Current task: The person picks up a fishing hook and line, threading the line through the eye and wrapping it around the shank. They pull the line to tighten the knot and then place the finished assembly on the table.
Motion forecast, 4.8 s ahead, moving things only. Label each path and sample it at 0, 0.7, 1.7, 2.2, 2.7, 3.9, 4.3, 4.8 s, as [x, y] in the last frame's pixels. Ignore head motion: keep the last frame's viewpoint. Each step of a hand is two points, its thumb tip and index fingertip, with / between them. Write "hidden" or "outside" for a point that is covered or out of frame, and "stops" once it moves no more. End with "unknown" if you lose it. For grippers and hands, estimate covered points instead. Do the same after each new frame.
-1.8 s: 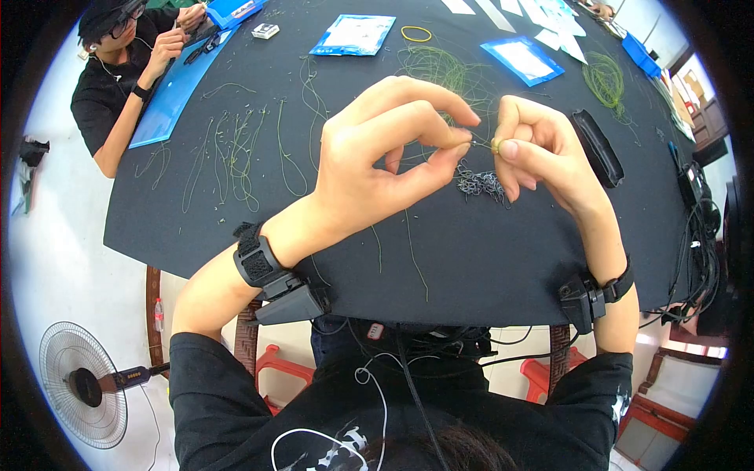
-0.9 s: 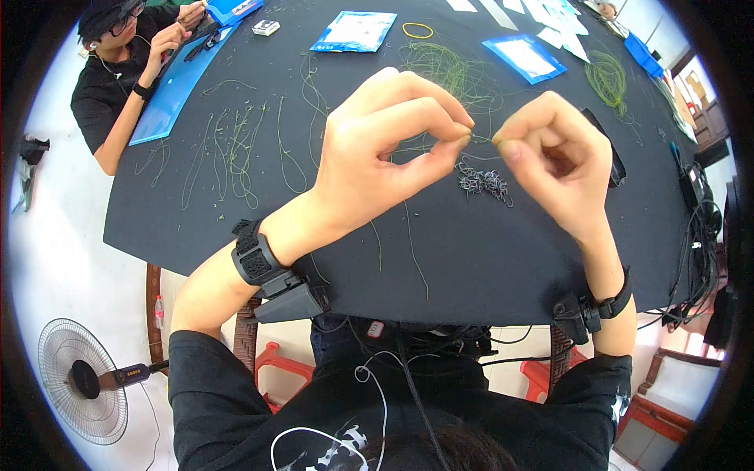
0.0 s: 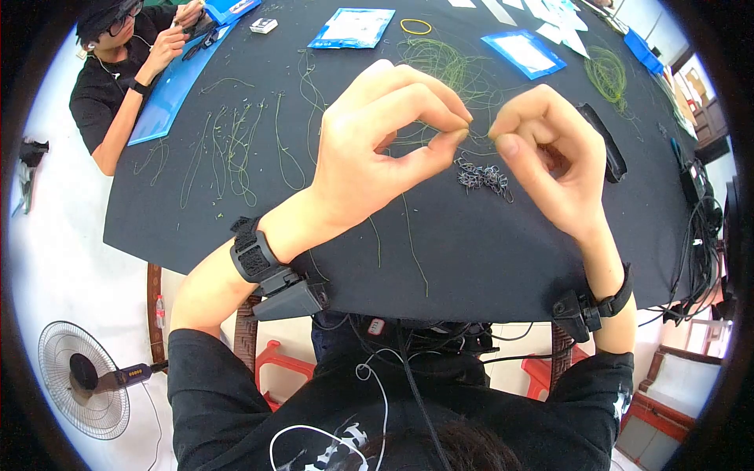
green fishing line with hook: [479, 134] [487, 133] [458, 139] [487, 136] [465, 144] [492, 142] [461, 155] [487, 154]
left hand: [443, 133]/[453, 129] [454, 155]/[463, 152] [444, 127]/[449, 126] [454, 150]/[466, 146] [447, 132]/[458, 127] [463, 166]/[476, 160] [445, 133]/[455, 126] [454, 155]/[470, 149]
right hand: [495, 149]/[494, 139] [500, 117]/[500, 110] [463, 164]/[465, 159] [498, 129]/[498, 127] [469, 172]/[469, 173] [501, 128]/[499, 128] [462, 186]/[466, 184] [464, 160]/[467, 160]

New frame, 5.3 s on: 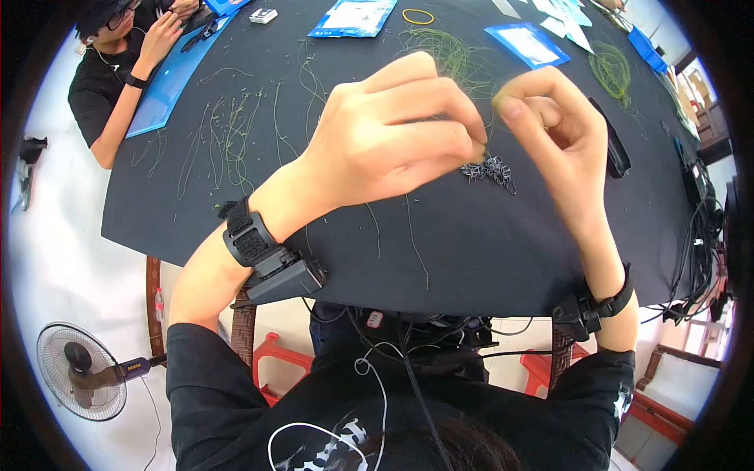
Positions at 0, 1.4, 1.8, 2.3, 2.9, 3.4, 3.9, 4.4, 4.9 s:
green fishing line with hook: [491, 130] [473, 132] [494, 125] [473, 141] [487, 146] [488, 139] [468, 142] [498, 125] [492, 145]
left hand: [455, 149]/[463, 144] [445, 111]/[451, 104] [450, 128]/[449, 119] [447, 113]/[446, 105] [447, 138]/[467, 132] [451, 139]/[466, 131] [437, 112]/[454, 108] [451, 137]/[467, 135] [456, 139]/[461, 135]
right hand: [500, 108]/[502, 111] [477, 167]/[475, 160] [483, 145]/[481, 131] [474, 185]/[472, 176] [509, 159]/[503, 147] [465, 159]/[461, 154] [476, 179]/[464, 167] [521, 100]/[502, 89] [452, 157]/[456, 157]

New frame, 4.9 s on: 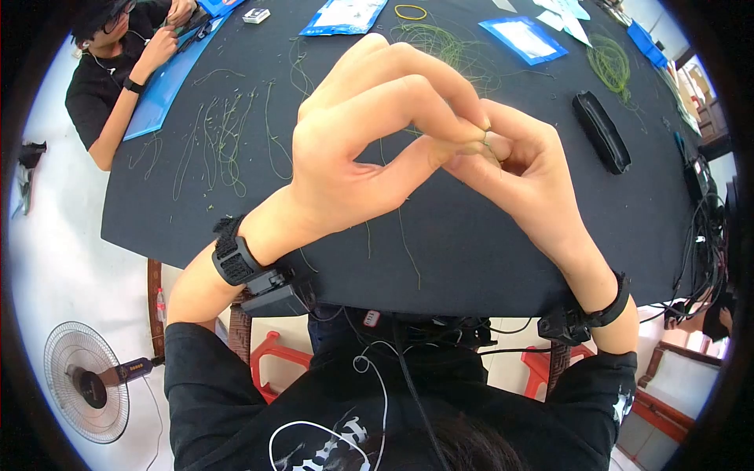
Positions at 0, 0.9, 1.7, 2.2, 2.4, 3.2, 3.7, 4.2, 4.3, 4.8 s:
green fishing line with hook: [487, 141] [442, 93] [493, 118] [478, 129] [484, 124] [476, 18] [491, 18] [501, 31] [437, 65] [476, 103]
left hand: [448, 136]/[452, 131] [388, 38]/[404, 45] [462, 139]/[460, 133] [450, 127]/[462, 120] [463, 134]/[472, 121] [305, 10]/[321, 1] [281, 4]/outside [334, 14]/[347, 8] [398, 43]/[408, 39] [458, 100]/[463, 91]
right hand: [445, 154]/[449, 154] [475, 143]/[494, 183] [538, 78]/[520, 77] [478, 137]/[469, 136] [489, 137]/[478, 136] [607, 52]/[598, 41] [639, 57]/[638, 55] [633, 72]/[630, 68] [643, 67]/[642, 55] [500, 123]/[482, 116]

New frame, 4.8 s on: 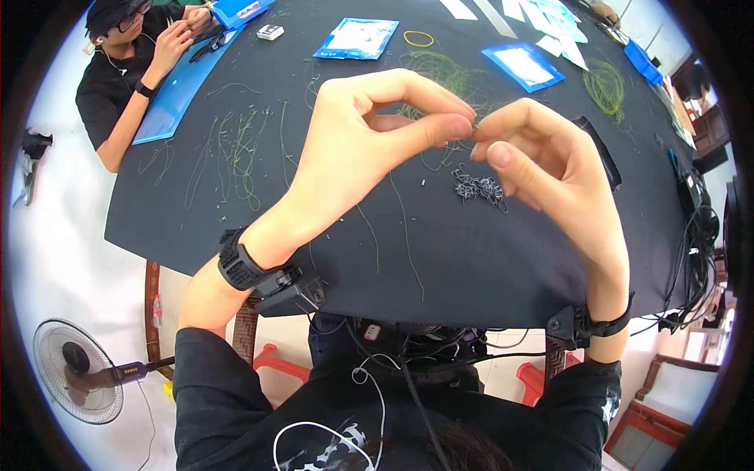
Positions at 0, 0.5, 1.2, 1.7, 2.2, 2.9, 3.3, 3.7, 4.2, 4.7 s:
green fishing line with hook: [474, 130] [488, 138] [498, 183] [490, 203] [503, 182] [418, 224] [412, 217] [416, 219] [420, 222] [410, 224]
small dark metal swivel: hidden hidden hidden hidden hidden [450, 168] [450, 123] [455, 142] [457, 136] [462, 139]
left hand: [458, 126]/[463, 118] [457, 143]/[473, 127] [471, 175]/[480, 163] [474, 191]/[482, 179] [417, 301]/[444, 327] [428, 155]/[455, 152] [444, 116]/[445, 128] [457, 139]/[449, 157] [456, 136]/[459, 151] [457, 142]/[466, 157]
right hand: [493, 147]/[478, 140] [500, 148]/[496, 142] [506, 171]/[497, 161] [490, 197]/[492, 183] [545, 78]/[535, 76] [513, 97]/[500, 93] [478, 134]/[474, 123] [471, 143]/[468, 130] [475, 138]/[475, 130] [479, 133]/[481, 125]

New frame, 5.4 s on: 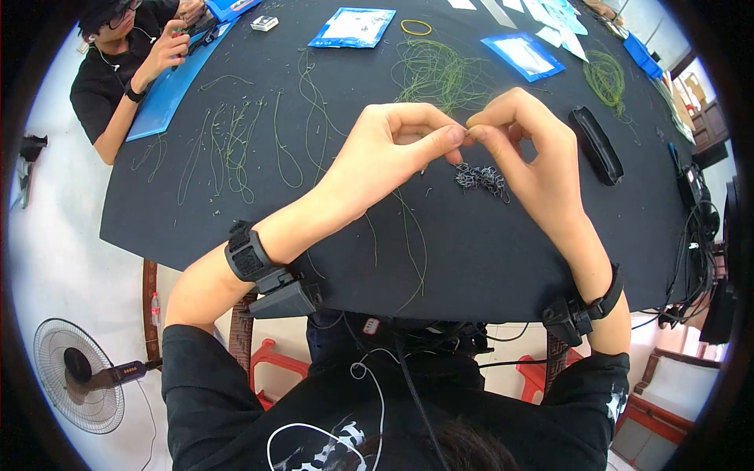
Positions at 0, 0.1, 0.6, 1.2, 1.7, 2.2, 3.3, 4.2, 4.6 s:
green fishing line with hook: [415, 219] [413, 223] [410, 228] [402, 221] [396, 221] [397, 219] [392, 217] [471, 106] [493, 89]
small dark metal swivel: [467, 133] [468, 137] [468, 142] [465, 135] [457, 136] [457, 134] [453, 125] [456, 105] [449, 105]
left hand: [464, 135]/[466, 140] [464, 140]/[469, 143] [466, 149]/[466, 144] [461, 143]/[453, 141] [459, 150]/[445, 141] [448, 145]/[438, 137] [439, 131]/[438, 120] [439, 110]/[434, 90] [431, 115]/[429, 104]
right hand: [478, 131]/[483, 125] [480, 129]/[485, 121] [482, 129]/[484, 121] [481, 122]/[480, 118] [472, 123]/[470, 119] [473, 122]/[471, 118] [476, 117]/[476, 118] [532, 89]/[496, 115] [590, 59]/[571, 42]

